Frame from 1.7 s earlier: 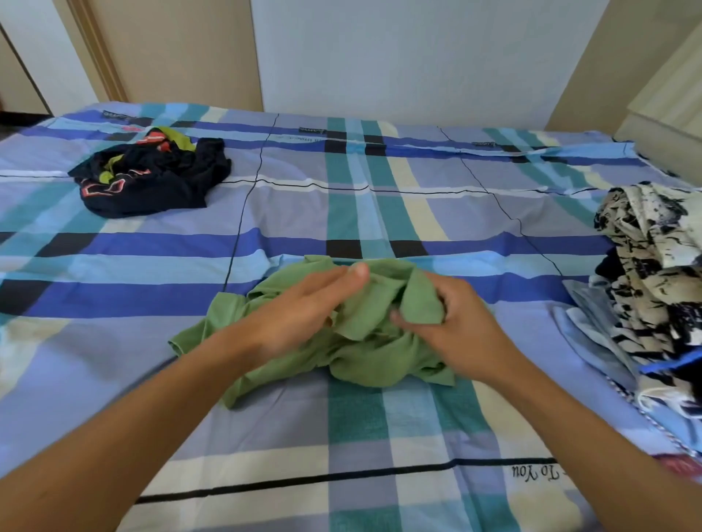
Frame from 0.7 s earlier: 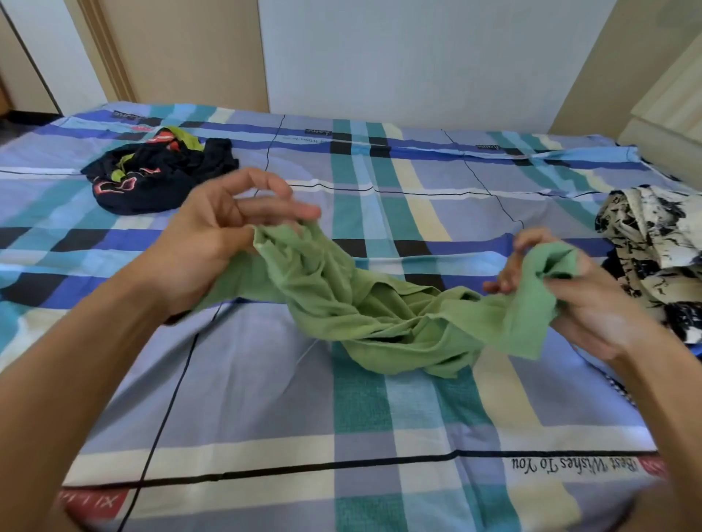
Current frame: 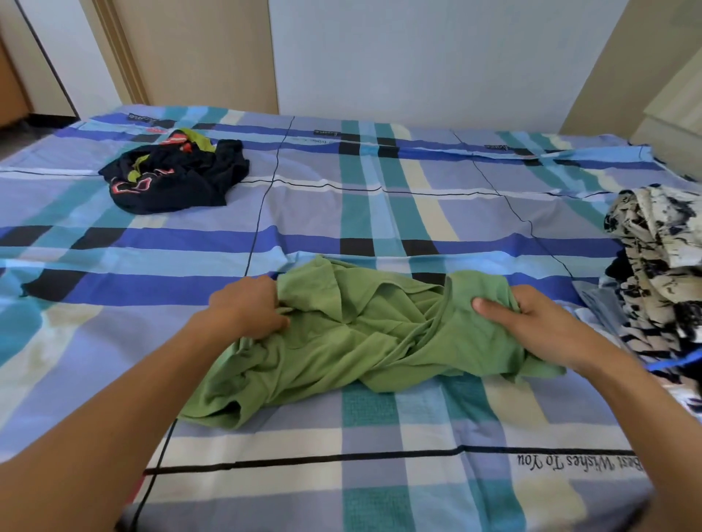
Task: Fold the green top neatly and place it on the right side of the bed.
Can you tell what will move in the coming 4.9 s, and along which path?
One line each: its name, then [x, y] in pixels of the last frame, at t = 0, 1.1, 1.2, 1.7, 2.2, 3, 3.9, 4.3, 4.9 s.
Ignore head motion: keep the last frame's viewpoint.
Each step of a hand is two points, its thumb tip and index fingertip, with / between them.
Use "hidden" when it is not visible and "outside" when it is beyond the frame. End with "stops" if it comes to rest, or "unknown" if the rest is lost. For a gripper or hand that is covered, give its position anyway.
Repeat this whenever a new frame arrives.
green top: [367, 335] outside [395, 69] [351, 311] [384, 320] [371, 299] outside [421, 215] [377, 349]
left hand: [288, 319]/[272, 303] outside outside [282, 298]/[281, 299] [380, 303]/[390, 322] [379, 180]/[386, 175] outside [294, 229]/[287, 217] [282, 262]/[271, 261]
right hand: [471, 301]/[470, 321] outside [622, 75]/[616, 57] [470, 316]/[451, 305] [401, 307]/[401, 292] [432, 351]/[423, 317] outside [546, 258]/[519, 214] [470, 272]/[475, 259]

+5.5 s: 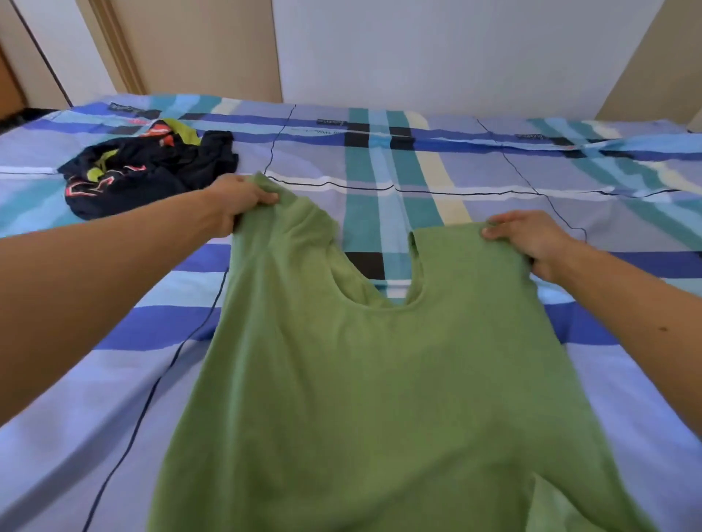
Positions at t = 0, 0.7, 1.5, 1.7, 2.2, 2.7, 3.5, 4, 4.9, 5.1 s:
green top: [378, 395] [379, 451] [384, 403] [382, 390] [385, 430] outside [397, 529] [430, 468] [293, 422] [288, 407]
left hand: [279, 203]/[272, 199] outside [306, 275]/[295, 258] [284, 247]/[290, 199] [280, 219]/[282, 206] outside [272, 356]/[242, 364] [421, 422]/[412, 366] [419, 435]/[434, 446] [216, 398]/[205, 396]
right hand: [482, 240]/[483, 230] outside [468, 267]/[470, 246] [458, 254]/[463, 211] [498, 244]/[504, 231] outside [523, 425]/[537, 433] [537, 365]/[534, 348] [463, 253]/[465, 247] [296, 186]/[311, 184]

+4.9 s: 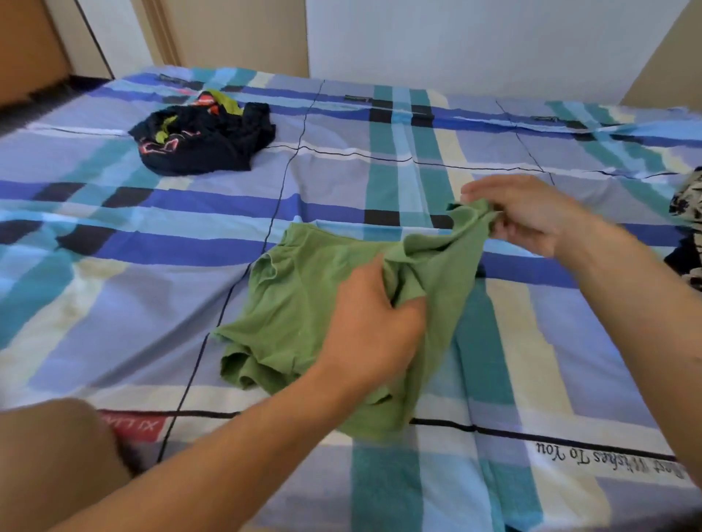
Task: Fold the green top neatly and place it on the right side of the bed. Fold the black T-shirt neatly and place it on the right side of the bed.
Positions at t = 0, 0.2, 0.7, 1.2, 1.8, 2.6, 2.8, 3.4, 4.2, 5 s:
green top: [335, 302] [324, 292] [316, 339] [317, 321] [422, 343] [431, 354] [467, 325] [602, 284] outside outside
left hand: [417, 294]/[426, 294] [293, 271]/[286, 268] [315, 273]/[323, 269] [297, 273]/[263, 258] [332, 256]/[310, 259] [370, 323]/[366, 288] [381, 318]/[391, 239] [498, 318]/[469, 197] outside outside
right hand: [460, 201]/[462, 195] [341, 144]/[351, 144] [325, 266]/[331, 229] [384, 278]/[413, 263] [486, 310]/[498, 275] [492, 384]/[499, 336] [547, 309]/[611, 266] [627, 293]/[626, 212] outside outside

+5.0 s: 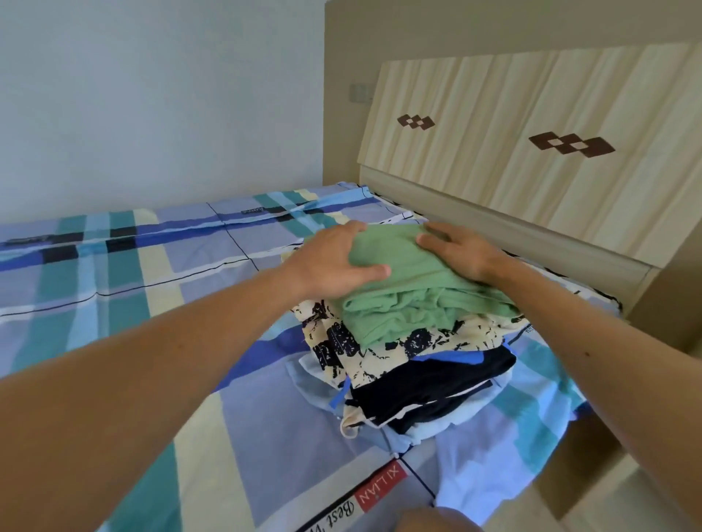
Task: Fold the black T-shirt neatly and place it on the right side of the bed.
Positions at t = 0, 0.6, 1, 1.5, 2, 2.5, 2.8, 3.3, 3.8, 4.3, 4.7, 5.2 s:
green top: [411, 280] [322, 276] stops
left hand: [393, 267]/[367, 225] [25, 269]/[20, 230] outside outside outside outside outside outside outside outside outside outside
right hand: [413, 233]/[420, 221] [134, 255]/[145, 207] outside outside outside outside outside outside outside outside outside outside

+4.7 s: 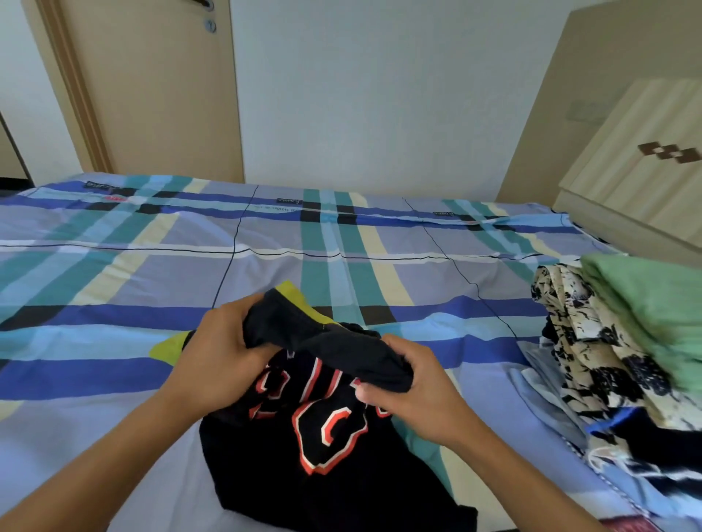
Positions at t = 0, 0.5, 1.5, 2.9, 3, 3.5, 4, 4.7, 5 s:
black printed T-shirt: [324, 411] [319, 333] [348, 404] [337, 326] [315, 328] [310, 232] outside [293, 161] [279, 295]
left hand: [281, 336]/[280, 335] [281, 215]/[245, 183] [407, 248]/[389, 245] [273, 162]/[291, 163] [255, 156]/[263, 157] [82, 47]/[92, 51] unknown
right hand: [354, 391]/[361, 368] [396, 251]/[436, 232] [418, 227]/[416, 198] [380, 285]/[375, 269] [421, 301]/[412, 289] [465, 94]/[471, 100] unknown

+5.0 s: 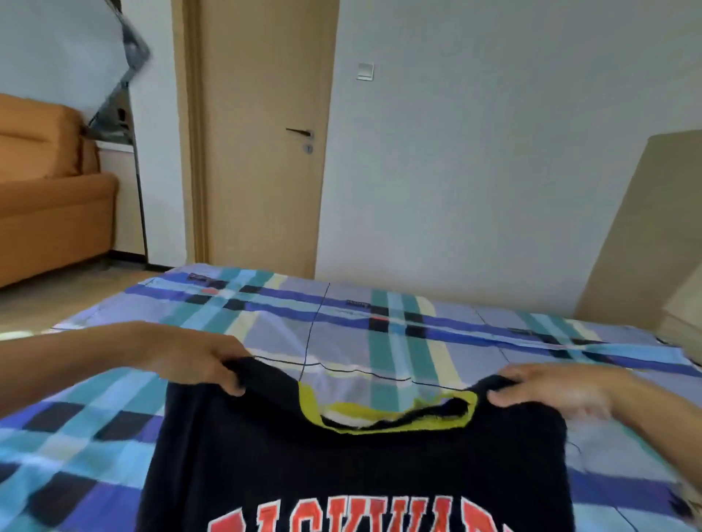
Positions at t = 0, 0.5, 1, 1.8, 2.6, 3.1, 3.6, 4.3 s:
black printed T-shirt: [362, 472] [364, 472] [365, 496] outside [317, 456] [320, 453] [322, 453] [314, 466]
left hand: [247, 391]/[254, 382] [337, 449]/[330, 404] outside outside [422, 431]/[410, 406] [423, 436]/[403, 405] [428, 445]/[409, 408] [429, 447]/[414, 432]
right hand: [480, 402]/[484, 403] [409, 430]/[426, 375] outside outside [465, 412]/[487, 417] [521, 396]/[528, 387] [520, 427]/[521, 429] [413, 363]/[417, 344]

